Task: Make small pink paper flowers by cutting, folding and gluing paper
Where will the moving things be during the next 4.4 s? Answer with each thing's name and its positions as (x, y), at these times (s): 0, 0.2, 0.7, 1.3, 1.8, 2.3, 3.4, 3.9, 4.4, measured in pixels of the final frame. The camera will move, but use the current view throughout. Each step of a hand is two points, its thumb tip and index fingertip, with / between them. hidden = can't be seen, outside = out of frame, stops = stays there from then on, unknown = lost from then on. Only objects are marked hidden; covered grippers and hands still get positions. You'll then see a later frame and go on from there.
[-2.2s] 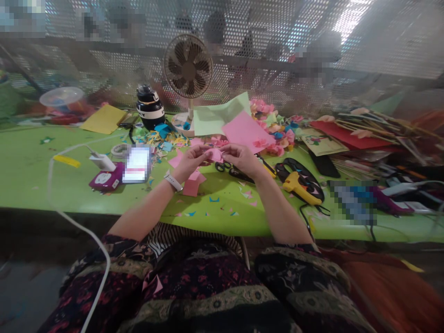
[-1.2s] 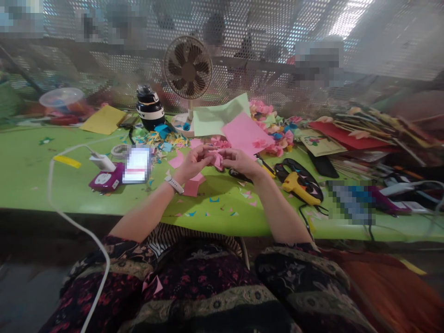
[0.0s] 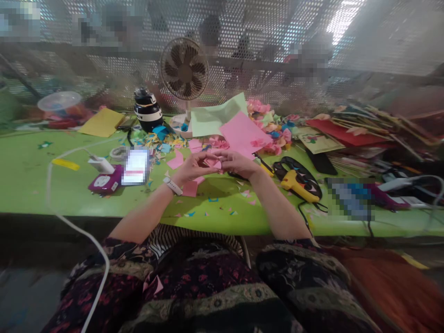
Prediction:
small pink folded paper flower: (214, 164) (213, 165) (214, 163) (214, 157) (214, 155) stops
left hand: (219, 171)/(218, 161) (220, 173)/(222, 159) (218, 166)/(217, 157) (214, 161)/(210, 145) (212, 161)/(212, 148) (210, 160)/(212, 148) (209, 156)/(211, 152) stops
right hand: (217, 169)/(208, 157) (216, 171)/(206, 159) (218, 164)/(209, 154) (218, 161)/(213, 152) (218, 156)/(214, 154) (216, 153)/(219, 153) (214, 155)/(217, 153) stops

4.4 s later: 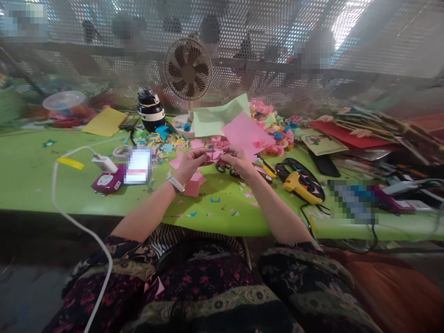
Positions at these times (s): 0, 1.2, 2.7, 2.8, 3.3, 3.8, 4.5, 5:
right hand: (217, 156)/(219, 154) (216, 155)/(218, 154) (215, 156)/(217, 154) (216, 156)/(217, 151) (218, 155)/(210, 152) (216, 155)/(210, 152) (213, 157)/(205, 149) (222, 145)/(216, 147)

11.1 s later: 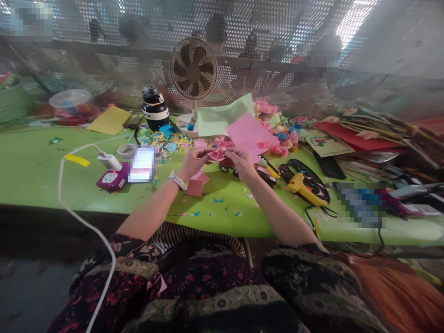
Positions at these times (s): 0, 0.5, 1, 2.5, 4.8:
right hand: (221, 149)/(222, 154) (217, 151)/(220, 155) (221, 150)/(219, 157) (221, 157)/(216, 152) (220, 161)/(214, 163)

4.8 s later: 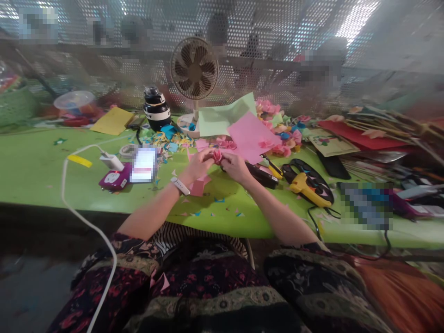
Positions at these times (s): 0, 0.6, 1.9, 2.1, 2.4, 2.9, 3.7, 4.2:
right hand: (221, 161)/(215, 163) (220, 157)/(218, 150) (222, 158)/(220, 154) stops

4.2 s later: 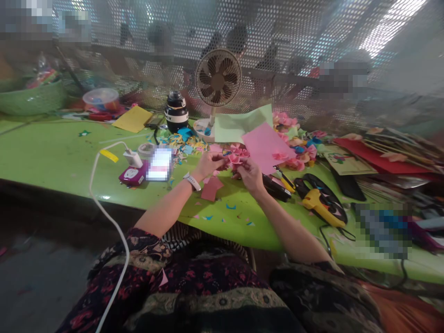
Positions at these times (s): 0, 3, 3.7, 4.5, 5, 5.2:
small pink folded paper flower: (234, 161) (238, 152) hidden hidden hidden hidden
left hand: (232, 159)/(226, 162) (190, 154)/(191, 150) (192, 150)/(194, 147) (179, 140)/(181, 137) (193, 157)/(195, 152) (192, 153)/(195, 154)
right hand: (234, 166)/(234, 161) (243, 158)/(243, 155) (237, 154)/(240, 148) (223, 155)/(220, 152) unknown

